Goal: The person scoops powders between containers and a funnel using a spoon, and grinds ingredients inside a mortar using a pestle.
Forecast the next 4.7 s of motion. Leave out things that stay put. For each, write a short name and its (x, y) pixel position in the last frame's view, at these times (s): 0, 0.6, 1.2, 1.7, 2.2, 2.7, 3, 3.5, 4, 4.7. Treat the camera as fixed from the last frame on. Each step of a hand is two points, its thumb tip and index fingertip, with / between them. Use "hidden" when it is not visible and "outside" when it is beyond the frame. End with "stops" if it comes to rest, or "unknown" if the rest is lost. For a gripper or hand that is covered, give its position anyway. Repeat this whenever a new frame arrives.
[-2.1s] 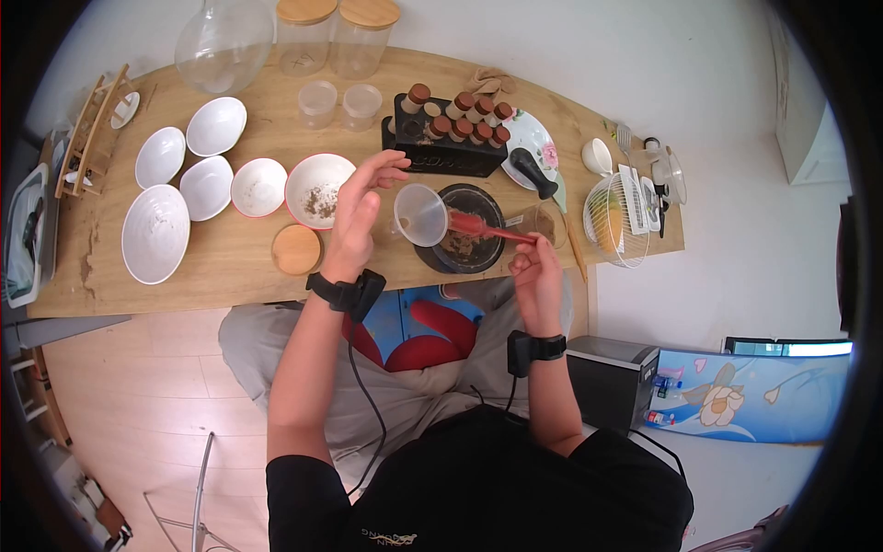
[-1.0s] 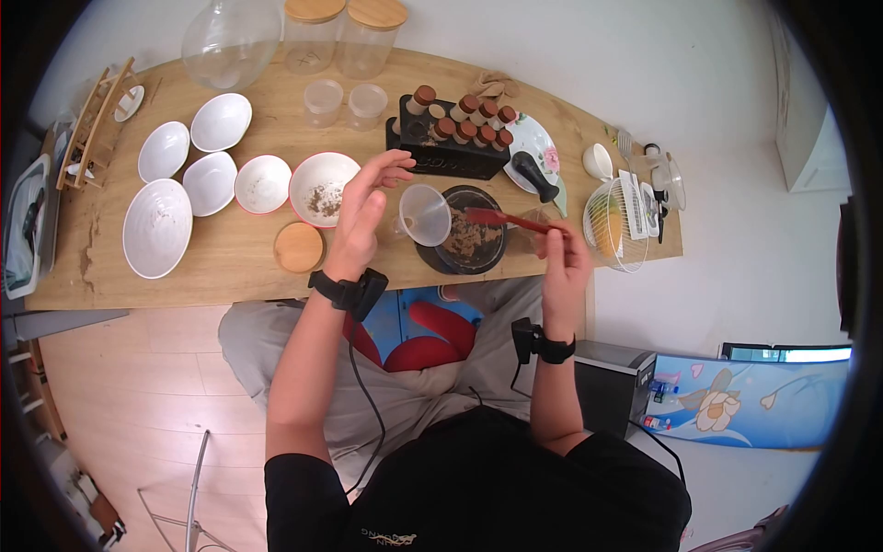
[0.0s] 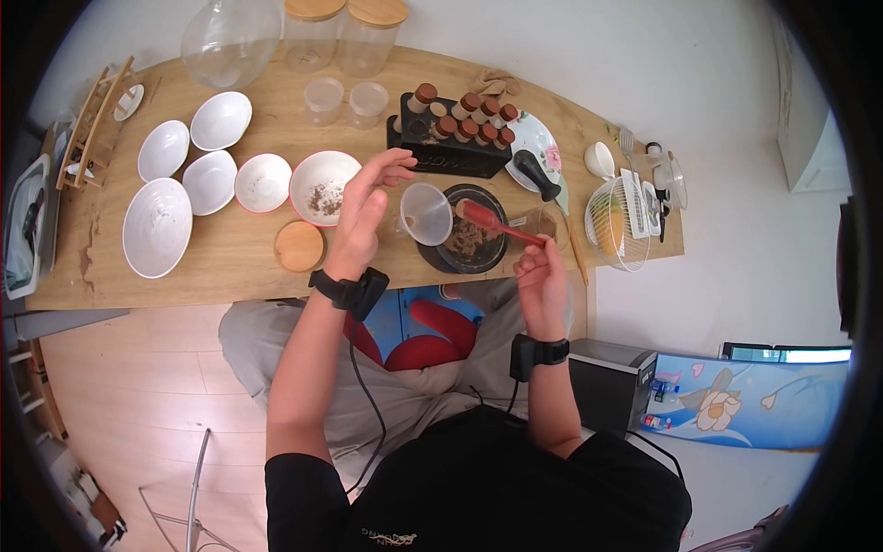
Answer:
red long-handled scoop spoon: (504, 228) (524, 208) (489, 237) (487, 236) (524, 218) (523, 213) (523, 226) (484, 237) (508, 228) (514, 216)
right hand: (553, 242)/(539, 235) (583, 251)/(579, 230) (536, 238)/(522, 237) (538, 245)/(525, 239) (588, 238)/(571, 227) (581, 259)/(576, 234) (581, 246)/(574, 230) (532, 246)/(520, 241) (564, 243)/(549, 235) (572, 260)/(569, 240)

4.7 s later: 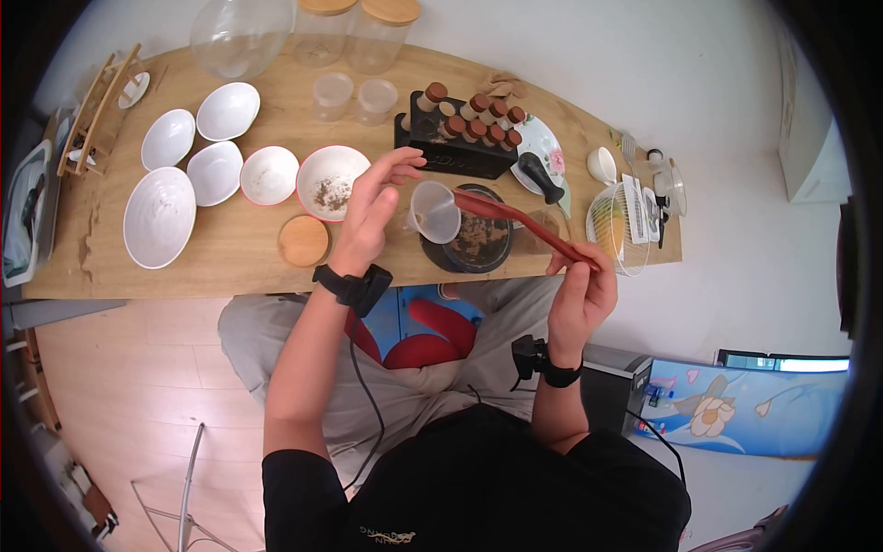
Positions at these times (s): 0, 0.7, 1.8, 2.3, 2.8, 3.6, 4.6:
red long-handled scoop spoon: (523, 217) (497, 236) (493, 236) (517, 222) (540, 208) (496, 233) (531, 212)
right hand: (578, 261)/(576, 242) (542, 245)/(532, 239) (540, 249)/(528, 240) (577, 242)/(561, 231) (593, 251)/(587, 230) (544, 244)/(531, 240) (591, 247)/(584, 229)

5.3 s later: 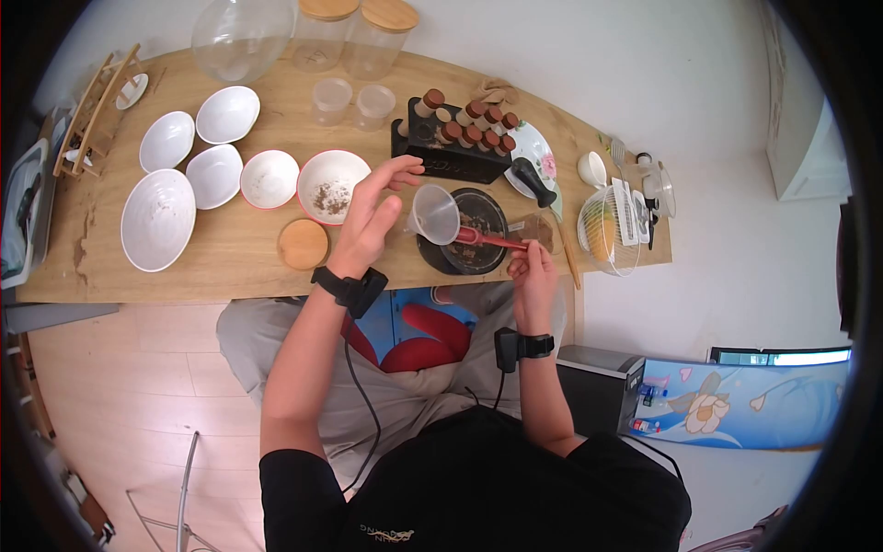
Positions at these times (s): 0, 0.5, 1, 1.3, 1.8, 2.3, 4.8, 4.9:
red long-handled scoop spoon: (491, 240) (494, 234) (519, 219) (524, 212) (499, 233) (490, 237) stops
right hand: (533, 242)/(522, 241) (542, 247)/(529, 242) (586, 244)/(571, 230) (580, 250)/(574, 231) (544, 235)/(535, 228) (533, 246)/(522, 239) stops

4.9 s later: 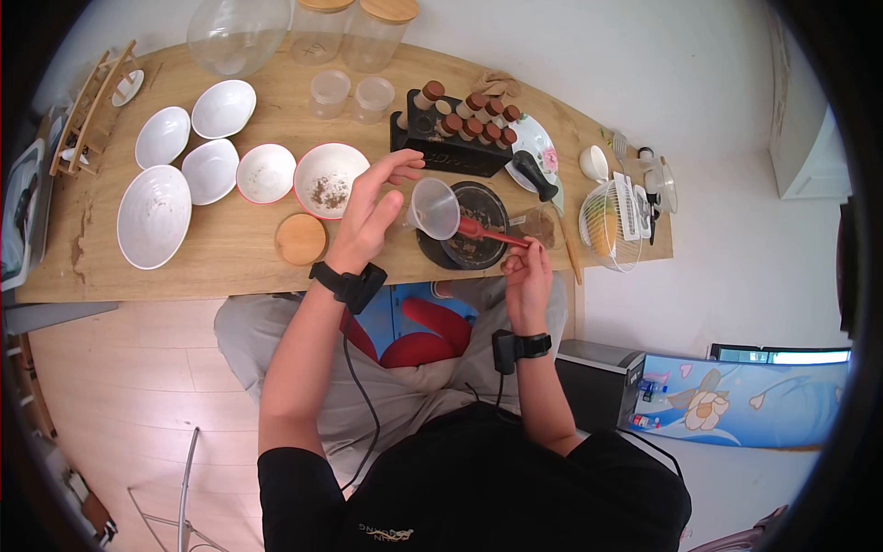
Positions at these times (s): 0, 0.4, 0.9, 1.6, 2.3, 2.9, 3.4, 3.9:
red long-handled scoop spoon: (491, 235) (524, 216) (534, 207) (508, 216) (501, 231) (497, 234) (504, 226) (496, 225)
right hand: (538, 243)/(526, 237) (579, 236)/(565, 226) (584, 240)/(583, 221) (540, 232)/(535, 219) (518, 236)/(516, 227) (518, 237)/(514, 230) (522, 230)/(518, 224) (511, 229)/(510, 221)

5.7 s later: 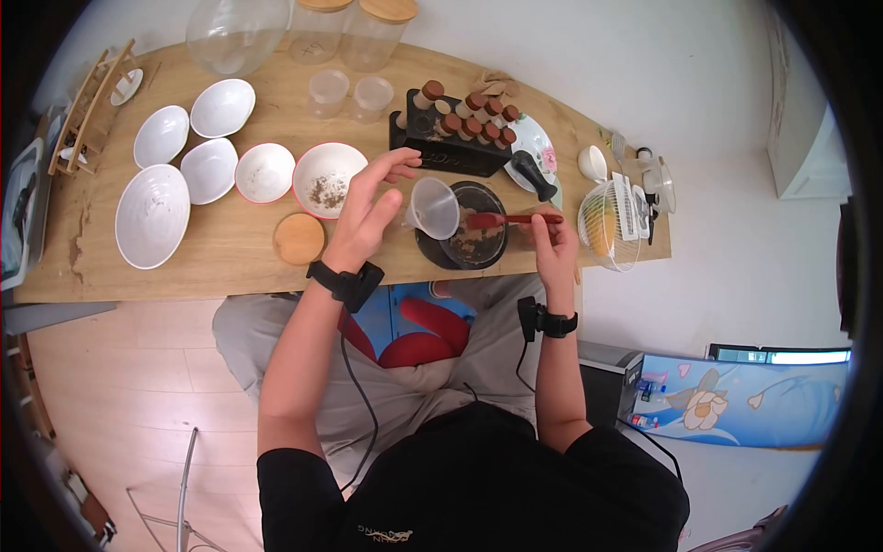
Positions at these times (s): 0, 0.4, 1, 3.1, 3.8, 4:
right hand: (535, 218)/(534, 213) (542, 219)/(539, 214) (535, 231)/(529, 229) (552, 235)/(541, 230) (571, 237)/(568, 217) (579, 242)/(578, 222)

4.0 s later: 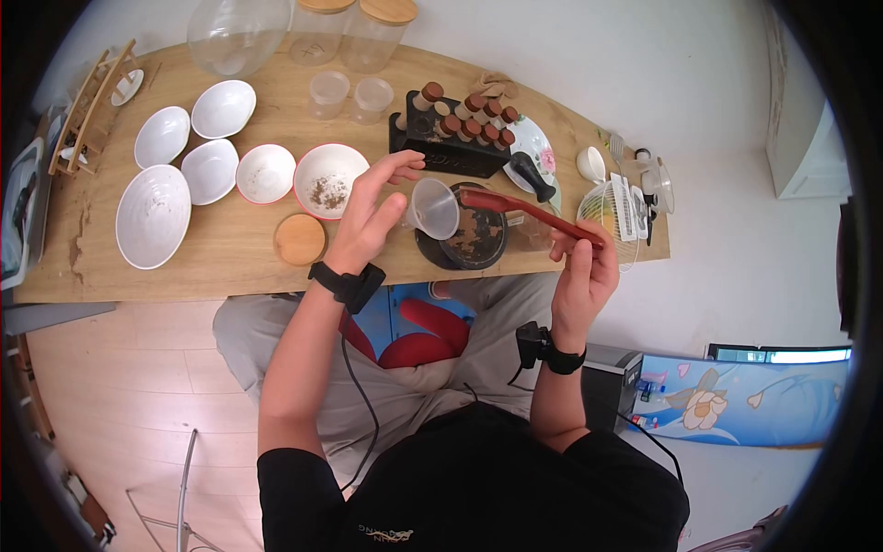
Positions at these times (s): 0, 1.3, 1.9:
red long-handled scoop spoon: (528, 210) (500, 232) (498, 232)
translucent plastic funnel: (433, 208) (433, 207) (356, 161)
left hand: (403, 196)/(419, 155) (447, 237)/(441, 177) (377, 179)/(356, 119)
right hand: (578, 242)/(577, 222) (535, 238)/(529, 233) (537, 238)/(530, 232)

